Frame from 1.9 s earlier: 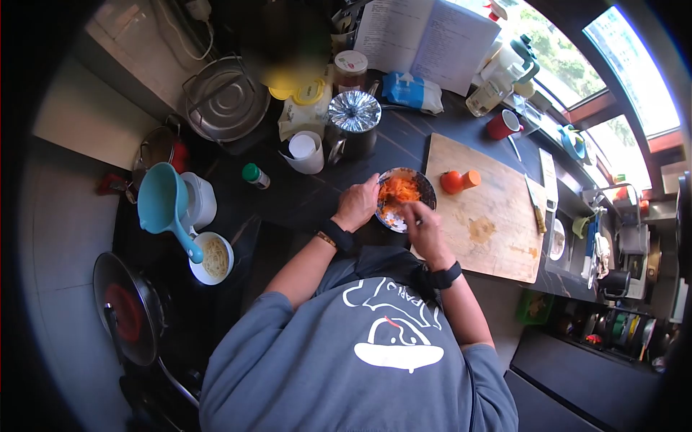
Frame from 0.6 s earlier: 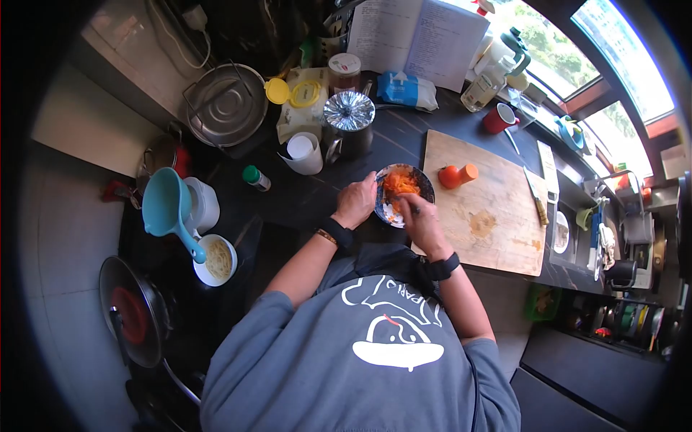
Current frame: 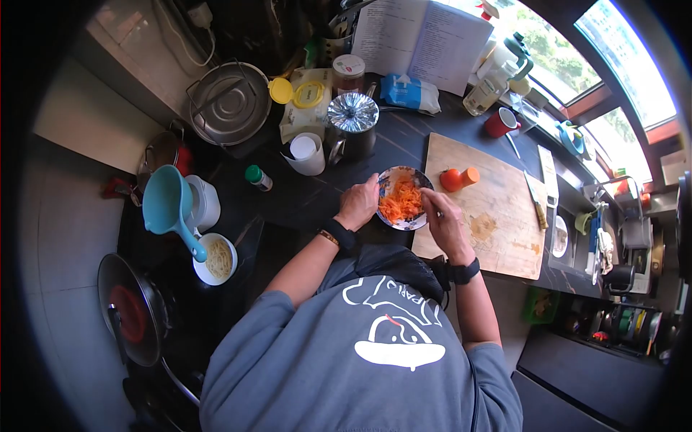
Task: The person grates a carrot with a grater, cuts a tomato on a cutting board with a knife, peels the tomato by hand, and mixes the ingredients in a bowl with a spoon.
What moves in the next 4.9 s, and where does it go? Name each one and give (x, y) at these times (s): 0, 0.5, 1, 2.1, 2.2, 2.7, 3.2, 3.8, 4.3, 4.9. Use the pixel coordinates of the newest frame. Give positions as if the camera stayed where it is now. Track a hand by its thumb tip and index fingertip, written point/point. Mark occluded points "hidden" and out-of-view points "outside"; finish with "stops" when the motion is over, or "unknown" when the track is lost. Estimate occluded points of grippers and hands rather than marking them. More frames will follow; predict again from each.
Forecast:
blue and white patterned bowl of grated carrot and tomato: (404, 198) (405, 197) (405, 198) (404, 199) (404, 199) (391, 200) stops
metal spoon: (416, 189) (399, 196) (418, 214) (429, 210) (415, 206) (397, 213) (412, 212) (408, 205) (383, 209) (389, 213)
left hand: (377, 186)/(375, 176) (378, 186)/(376, 175) (378, 186)/(376, 176) (375, 190)/(380, 199) (375, 192)/(379, 202) (363, 201)/(366, 203) (361, 197)/(367, 197) (360, 199)/(362, 193) stops
right hand: (424, 202)/(424, 192) (405, 206)/(402, 198) (428, 214)/(427, 213) (443, 205)/(438, 201) (427, 211)/(421, 207) (415, 229)/(411, 222) (425, 212)/(420, 212) (415, 210)/(411, 203) (399, 212)/(396, 206) (405, 222)/(404, 216)

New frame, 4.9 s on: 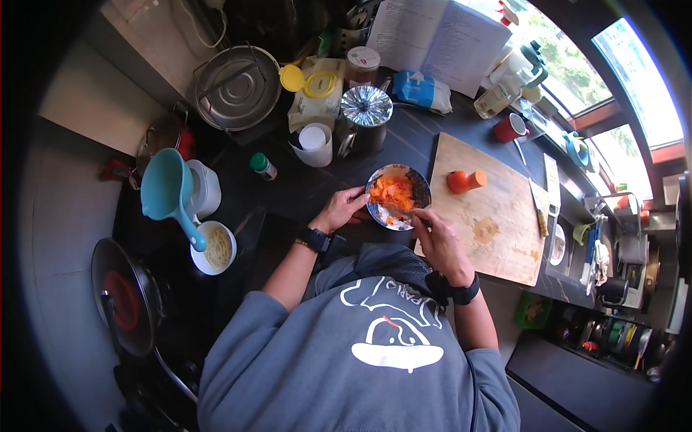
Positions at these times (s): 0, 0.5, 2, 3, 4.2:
metal spoon: (398, 212) (401, 218) (408, 199) (400, 216) (405, 219)
right hand: (414, 222)/(413, 215) (415, 236)/(412, 229) (421, 203)/(418, 195) (407, 233)/(406, 226) (416, 238)/(412, 229)

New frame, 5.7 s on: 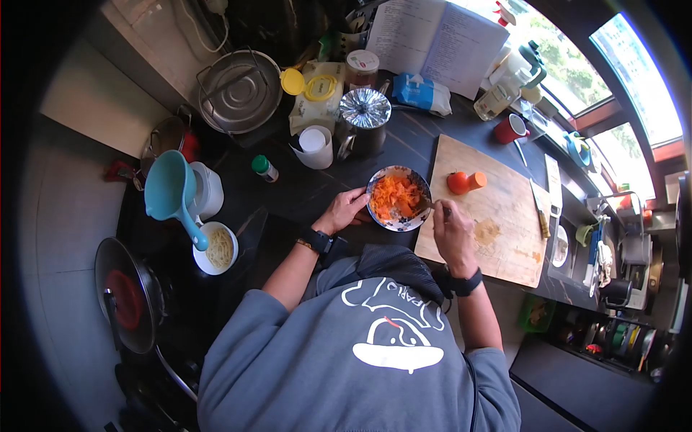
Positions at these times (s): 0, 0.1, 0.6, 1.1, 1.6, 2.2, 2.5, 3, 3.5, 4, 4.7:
metal spoon: (426, 203) (417, 200) (399, 216) (403, 208) (432, 198) (412, 200) (411, 229) (413, 213) (400, 217) (416, 215) (407, 226)
left hand: (368, 195)/(370, 190) (369, 196)/(372, 190) (368, 196)/(371, 190) (368, 201)/(371, 196) (371, 211)/(375, 215) (373, 214)/(375, 221) (366, 211)/(367, 214) (370, 209)/(372, 216) (369, 212)/(372, 213) (358, 212)/(357, 214) (376, 215)/(375, 202)
right hand: (437, 206)/(438, 205) (426, 200)/(424, 202) (409, 221)/(404, 213) (414, 219)/(410, 211) (444, 206)/(440, 196) (422, 207)/(418, 198) (420, 245)/(415, 237) (420, 220)/(416, 212) (420, 227)/(419, 220) (429, 227)/(430, 221) (417, 231)/(416, 227)

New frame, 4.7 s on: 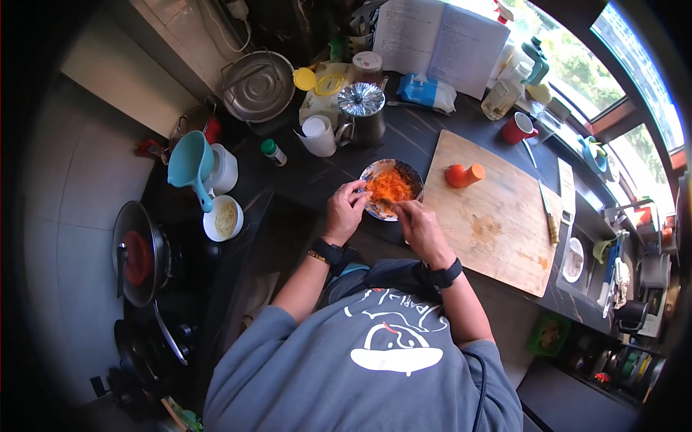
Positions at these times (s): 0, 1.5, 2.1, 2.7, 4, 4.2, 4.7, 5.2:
metal spoon: (388, 204) (385, 189) (388, 198) (399, 204) (414, 189) (400, 193) (383, 210) (398, 192)
right hand: (398, 210)/(399, 206) (399, 197)/(398, 194) (406, 206)/(406, 204) (409, 212)/(410, 210) (424, 193)/(421, 189) (407, 201)/(405, 197) (391, 221)/(393, 216) (407, 197)/(408, 193)

